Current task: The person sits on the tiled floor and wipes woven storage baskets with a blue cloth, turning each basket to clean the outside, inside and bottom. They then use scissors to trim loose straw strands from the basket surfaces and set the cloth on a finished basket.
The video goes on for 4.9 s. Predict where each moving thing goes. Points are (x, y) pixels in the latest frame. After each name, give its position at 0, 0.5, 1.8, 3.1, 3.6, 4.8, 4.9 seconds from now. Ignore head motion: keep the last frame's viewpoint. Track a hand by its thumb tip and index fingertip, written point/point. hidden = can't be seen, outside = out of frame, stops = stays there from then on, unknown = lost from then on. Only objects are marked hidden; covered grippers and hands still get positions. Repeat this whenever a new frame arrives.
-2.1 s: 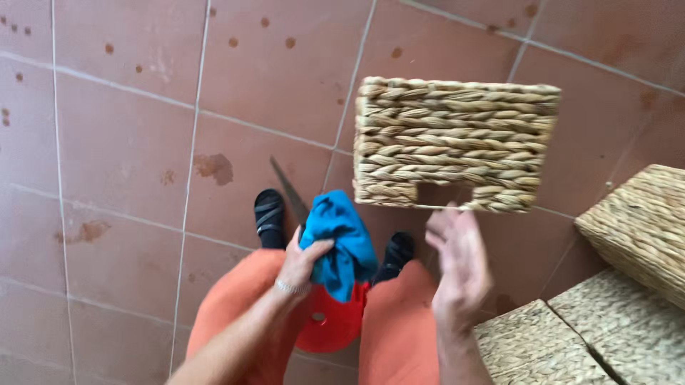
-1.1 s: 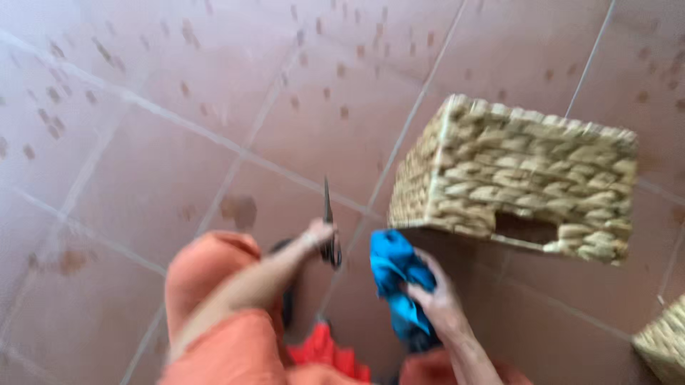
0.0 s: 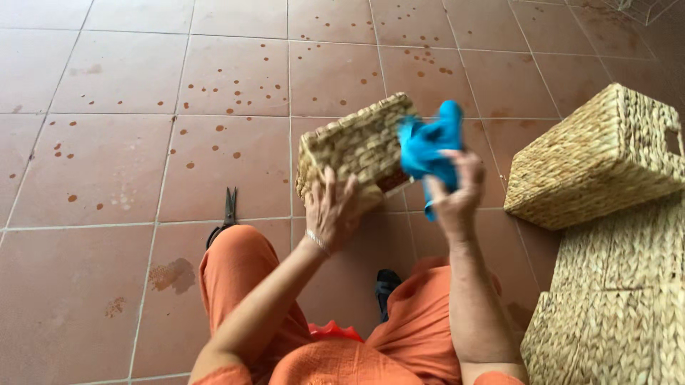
woven straw basket: (359, 153) (384, 186) (386, 207) (410, 181) (376, 197) (305, 197) (307, 200)
blue cloth: (432, 150) (394, 171) (424, 163) (378, 194) (441, 180) (266, 235) (298, 208)
left hand: (353, 208)/(353, 175) (363, 213)/(354, 184) (331, 190)/(333, 181) (329, 185)/(330, 177) (298, 192)/(302, 182) (233, 263)/(226, 253) (241, 262)/(224, 257)
right hand: (427, 176)/(438, 156) (372, 200)/(374, 178) (384, 185)/(400, 154) (360, 234)/(357, 209) (433, 158)/(431, 140) (265, 270)/(250, 256) (292, 218)/(277, 209)

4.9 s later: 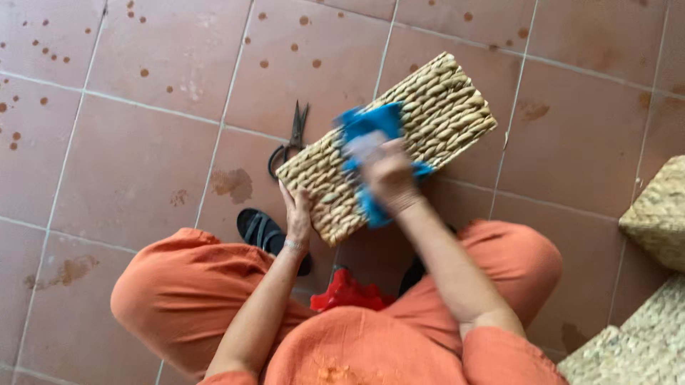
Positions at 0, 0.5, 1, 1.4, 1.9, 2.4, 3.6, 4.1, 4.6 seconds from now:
woven straw basket: (391, 144) (388, 142) (376, 147) (384, 142) (385, 143) (378, 140) (385, 132) (398, 153) (415, 168)
blue cloth: (377, 150) (340, 174) (465, 104) (342, 143) (356, 147) (449, 83) (333, 164) (462, 109) (484, 131)
left hand: (297, 185)/(281, 170) (291, 179)/(281, 163) (293, 176)/(280, 160) (293, 178)/(283, 159) (292, 169)/(279, 149) (297, 154)/(276, 140) (296, 150)/(271, 137) (270, 153)/(269, 151) (296, 155)/(287, 149)
right hand: (365, 159)/(352, 143) (335, 210)/(318, 197) (431, 108)/(462, 69) (341, 176)/(323, 154) (334, 180)/(326, 148) (424, 79)/(438, 44) (350, 197)/(330, 172) (445, 126)/(461, 99) (468, 153)/(493, 130)

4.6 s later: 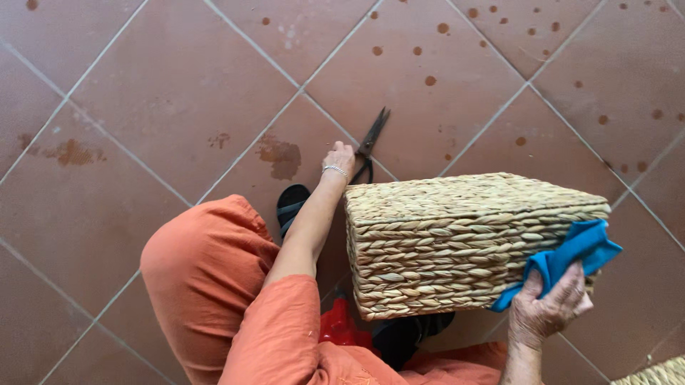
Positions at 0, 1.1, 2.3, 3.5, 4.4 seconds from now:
woven straw basket: (471, 246) (469, 233) (451, 207) (477, 215) (424, 264)
blue cloth: (565, 260) (566, 233) (423, 231) outside (532, 281)
black scissors: (364, 150) (277, 132) (290, 190) stops
left hand: (355, 155)/(350, 143) (270, 134)/(259, 119) (350, 193)/(334, 161) (380, 208)/(362, 170) (360, 210)/(371, 204)
right hand: (535, 269)/(576, 266) (536, 246)/(572, 236) (403, 272)/(396, 244) (627, 364)/outside (489, 290)/(509, 262)

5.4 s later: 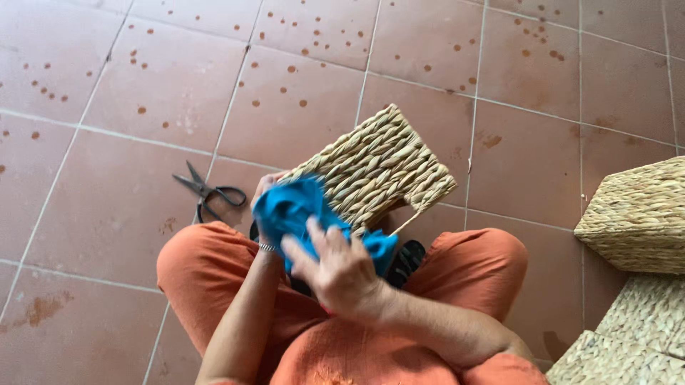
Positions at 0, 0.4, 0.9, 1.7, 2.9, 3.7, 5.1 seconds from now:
woven straw basket: (366, 180) (357, 189) (362, 189) (359, 181) (307, 159) (302, 156) (348, 170)
blue cloth: (305, 219) (420, 129) (403, 176) (440, 156) (389, 160) (277, 188) (408, 138)
left hand: (273, 177)/(289, 174) (276, 178)/(294, 174) (275, 177)/(293, 173) (278, 186)/(293, 185) (200, 146)/(224, 142) (184, 185)/(197, 183) (293, 223)/(280, 230)
right hand: (305, 257)/(296, 230) (403, 120)/(406, 95) (393, 193)/(396, 172) (437, 180)/(455, 161) (370, 172)/(399, 142) (289, 223)/(289, 174) (393, 163)/(414, 130)

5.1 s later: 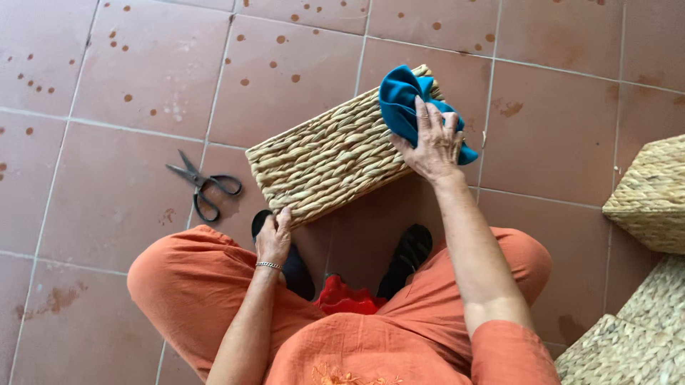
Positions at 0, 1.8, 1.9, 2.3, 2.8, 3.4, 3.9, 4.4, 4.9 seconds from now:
woven straw basket: (348, 148) hidden (339, 155) (341, 166) (369, 147) (361, 144) (356, 149) (357, 149) (373, 153)
blue cloth: (412, 109) (325, 169) (306, 214) (425, 89) (310, 161) (304, 213) (499, 132) (477, 127) (366, 161)
right hand: (396, 139)/(420, 100) (319, 196)/(326, 167) (282, 220)/(284, 190) (401, 100)/(427, 67) (336, 175)/(330, 150) (318, 228)/(305, 204) (489, 115)/(499, 109) (479, 116)/(479, 104) (373, 201)/(378, 171)

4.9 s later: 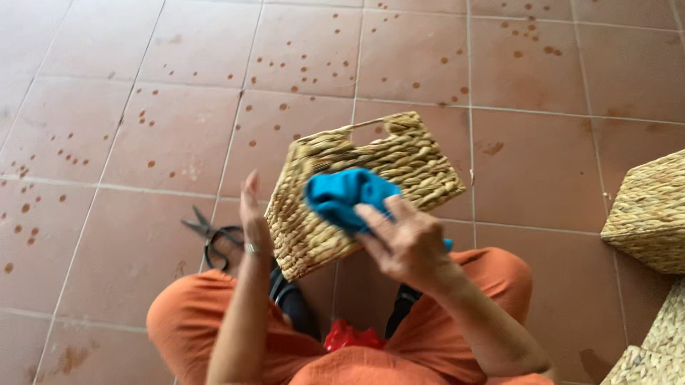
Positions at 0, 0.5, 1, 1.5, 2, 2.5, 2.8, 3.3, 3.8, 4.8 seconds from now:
woven straw basket: (359, 192) (336, 216) (360, 155) (364, 149) (363, 163) (346, 158) (342, 141) (334, 163) (331, 162) (255, 216)
blue cloth: (353, 200) (380, 146) (331, 180) (335, 191) (359, 87) (350, 67) (314, 175) (346, 85) (359, 100) (359, 214)
left hand: (251, 187)/(257, 171) (285, 176)/(287, 197) (312, 183)/(319, 190) (303, 165)/(312, 185) (306, 167)/(315, 189) (304, 158)/(314, 181) (284, 162)/(298, 172) (279, 170)/(291, 186) (273, 174)/(288, 185) (159, 270)/(174, 268)
right hand: (362, 235)/(364, 207) (394, 165)/(396, 148) (360, 203)/(345, 175) (355, 204)/(344, 189) (364, 113)/(367, 106) (360, 84)/(351, 64) (340, 193)/(329, 179) (354, 108)/(351, 98) (369, 115)/(368, 94) (350, 203)/(357, 188)

